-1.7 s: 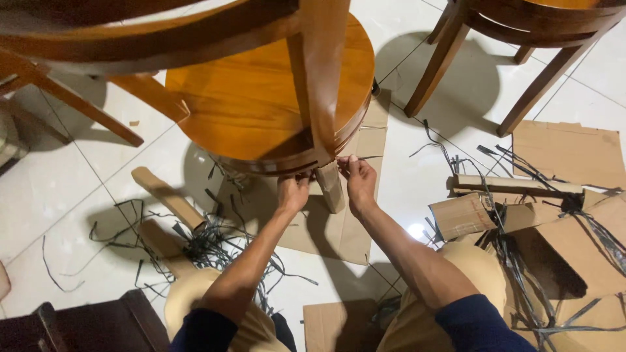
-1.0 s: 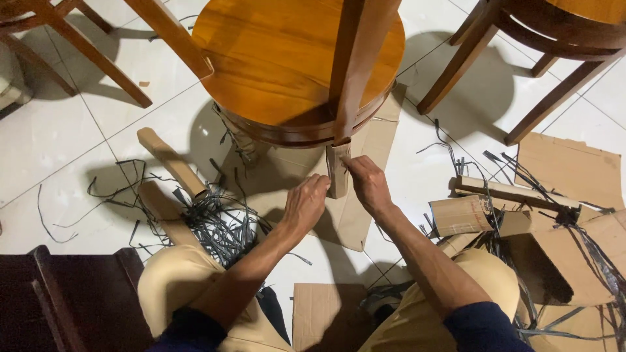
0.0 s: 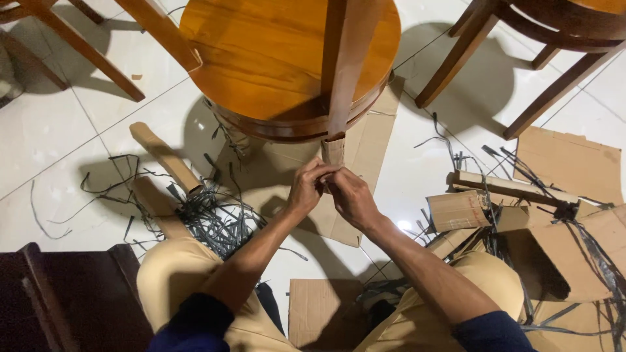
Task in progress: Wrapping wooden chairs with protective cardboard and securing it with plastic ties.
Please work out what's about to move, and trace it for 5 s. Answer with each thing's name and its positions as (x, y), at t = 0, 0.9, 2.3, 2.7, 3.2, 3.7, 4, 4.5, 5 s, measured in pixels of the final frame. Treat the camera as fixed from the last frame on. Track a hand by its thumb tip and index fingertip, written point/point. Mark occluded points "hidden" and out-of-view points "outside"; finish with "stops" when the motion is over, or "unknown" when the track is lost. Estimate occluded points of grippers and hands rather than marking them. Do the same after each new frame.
black plastic tie: (326, 177) (335, 171) (331, 162) (336, 150) (337, 150) (337, 151) stops
left hand: (330, 176)/(340, 170) (335, 183)/(336, 180) (329, 156)/(329, 164) (308, 151)/(311, 151) (306, 154)/(306, 152) (305, 154)/(306, 154) (305, 154)/(306, 155) (328, 157)/(332, 159) (325, 154)/(331, 147)
right hand: (327, 180)/(326, 185) (336, 162)/(331, 161) (335, 161)/(332, 160) (371, 140)/(358, 145) (374, 140)/(364, 144) (353, 147)/(348, 149) (350, 148)/(343, 149) (331, 162)/(327, 155) (332, 157)/(329, 152)

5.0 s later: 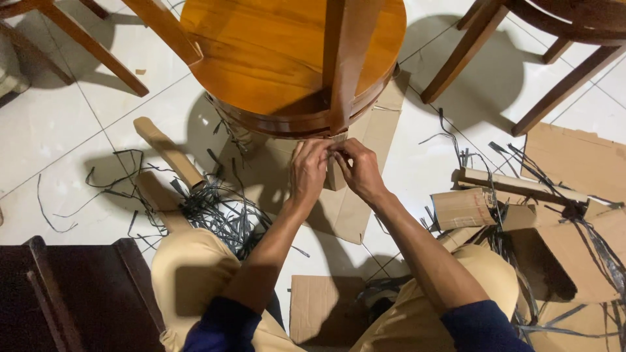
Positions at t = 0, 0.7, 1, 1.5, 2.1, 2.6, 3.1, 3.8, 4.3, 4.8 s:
black plastic tie: hidden hidden hidden hidden hidden (251, 208) (323, 189) (360, 147) (357, 160) (356, 162)
left hand: (325, 151)/(332, 143) (333, 149)/(332, 150) (336, 145)/(335, 150) (324, 147)/(328, 153) (292, 191)/(284, 184) (251, 207)/(252, 205) (323, 185)/(319, 179) (307, 151)/(306, 149) (318, 153)/(315, 149) (324, 142)/(321, 149)
right hand: (333, 153)/(329, 149) (338, 147)/(338, 146) (336, 147)/(339, 149) (335, 148)/(339, 150) (364, 143)/(375, 126) (337, 166)/(338, 158) (325, 177)/(318, 180) (369, 143)/(367, 142) (358, 155)/(354, 154) (362, 159)/(362, 158)

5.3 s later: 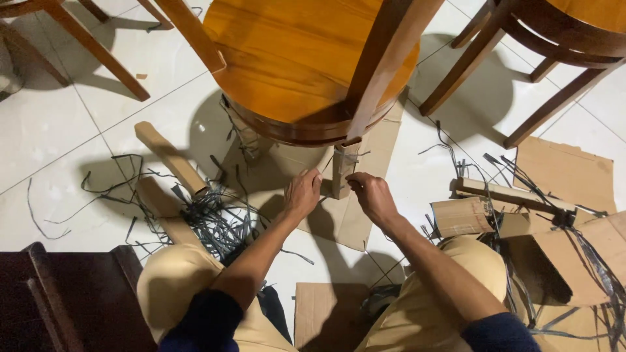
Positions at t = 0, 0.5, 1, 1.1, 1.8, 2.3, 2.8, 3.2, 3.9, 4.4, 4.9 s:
black plastic tie: (337, 182) (343, 176) (339, 170) (337, 171) (337, 171) (330, 173) (335, 166) (346, 166) (341, 170) (336, 178) (341, 176)
left hand: (318, 177)/(318, 181) (339, 194)/(338, 197) (328, 177)/(336, 167) (331, 184)/(333, 173) (335, 168)/(333, 176) (303, 154)/(307, 159) (304, 141)/(305, 145) (331, 167)/(325, 176) (327, 167)/(325, 169) (331, 171)/(331, 173) (333, 169)/(331, 171)
right hand: (353, 184)/(347, 181) (344, 174)/(341, 177) (342, 183)/(337, 181) (343, 181)/(338, 178) (340, 179)/(335, 176) (337, 176)/(339, 182) (354, 173)/(352, 180) (361, 163)/(354, 174) (340, 175)/(341, 179) (332, 181)/(331, 183) (338, 177)/(335, 179)

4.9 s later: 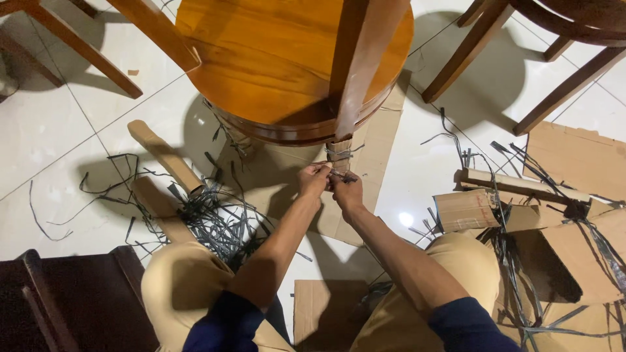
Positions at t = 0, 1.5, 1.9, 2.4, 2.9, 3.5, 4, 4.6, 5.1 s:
black plastic tie: (335, 174) (333, 162) (335, 161) (342, 164) stops
black plastic tie: hidden hidden hidden hidden (252, 201) (284, 183) (328, 194) (343, 172) (351, 172)
left hand: (330, 165)/(328, 167) (322, 163)/(320, 162) (320, 159)/(319, 159) (288, 195)/(282, 188) (271, 209)/(269, 203) (287, 184)/(285, 175) (323, 194)/(323, 181) (307, 163)/(308, 152) (322, 161)/(320, 170)
right hand: (333, 174)/(330, 176) (343, 163)/(337, 166) (346, 163)/(341, 167) (374, 153)/(393, 143) (364, 161)/(374, 149) (350, 162)/(350, 158) (335, 190)/(333, 191) (364, 162)/(361, 159) (347, 163)/(342, 162)

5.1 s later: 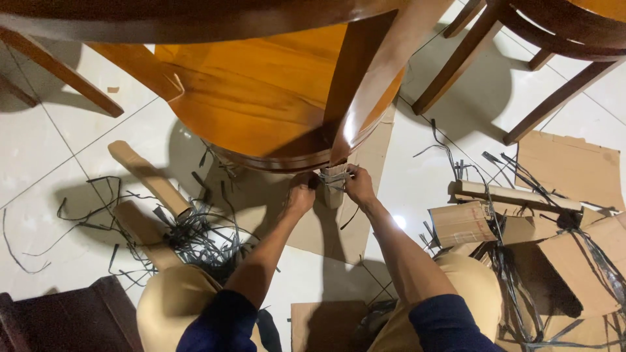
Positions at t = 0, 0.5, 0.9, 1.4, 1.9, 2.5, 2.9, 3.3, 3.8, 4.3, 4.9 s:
black plastic tie: (346, 186) (350, 183) (354, 197) (352, 202) (397, 176) (416, 199) (367, 185) (345, 187) (347, 206) (336, 214) (321, 232)
folded cardboard cover with black straps: (584, 264) (584, 264) (584, 264) (584, 264) (584, 264) (584, 264) (584, 264) (584, 264) (584, 264) (620, 238) (536, 237)
left hand: (317, 177)/(314, 185) (337, 244)/(338, 251) (361, 319)/(359, 324) unknown
right hand: (342, 176)/(337, 174) (347, 178)/(341, 171) (343, 193)/(337, 183) (343, 200)/(334, 191) (393, 188)/(395, 183) (433, 217)/(430, 210) (387, 198)/(385, 196) (359, 219)/(358, 208) (474, 196)/(491, 181) (573, 281)/(581, 277) (461, 271)/(470, 257)

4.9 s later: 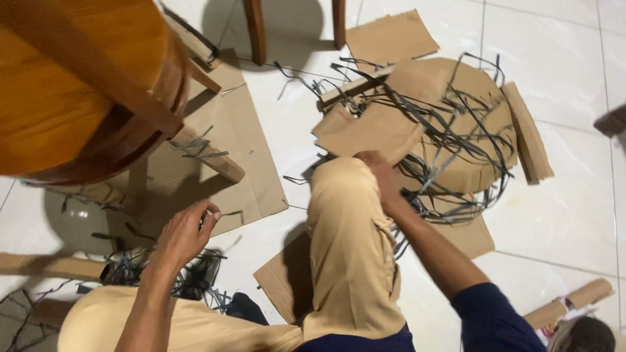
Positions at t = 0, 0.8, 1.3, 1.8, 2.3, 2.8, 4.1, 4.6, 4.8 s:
black plastic tie: (227, 214) (264, 242) hidden hidden hidden hidden hidden hidden hidden
folded cardboard cover with black straps: (383, 122) (365, 131) (365, 129) (362, 126) (367, 125) (349, 135) (242, 155) outside outside
left hand: (215, 218)/(216, 217) (258, 245)/(261, 247) (287, 245)/(280, 237) (273, 210)/(268, 201) (322, 184)/(312, 160) (342, 176)/(325, 153) (243, 142)/(254, 126) outside outside
right hand: (351, 177)/(352, 163) (375, 185)/(378, 179) (361, 174)/(383, 174) (358, 165)/(348, 169) (368, 140)/(358, 145) (364, 153)/(354, 163) (333, 171)/(339, 131) (425, 127)/(429, 118) unknown

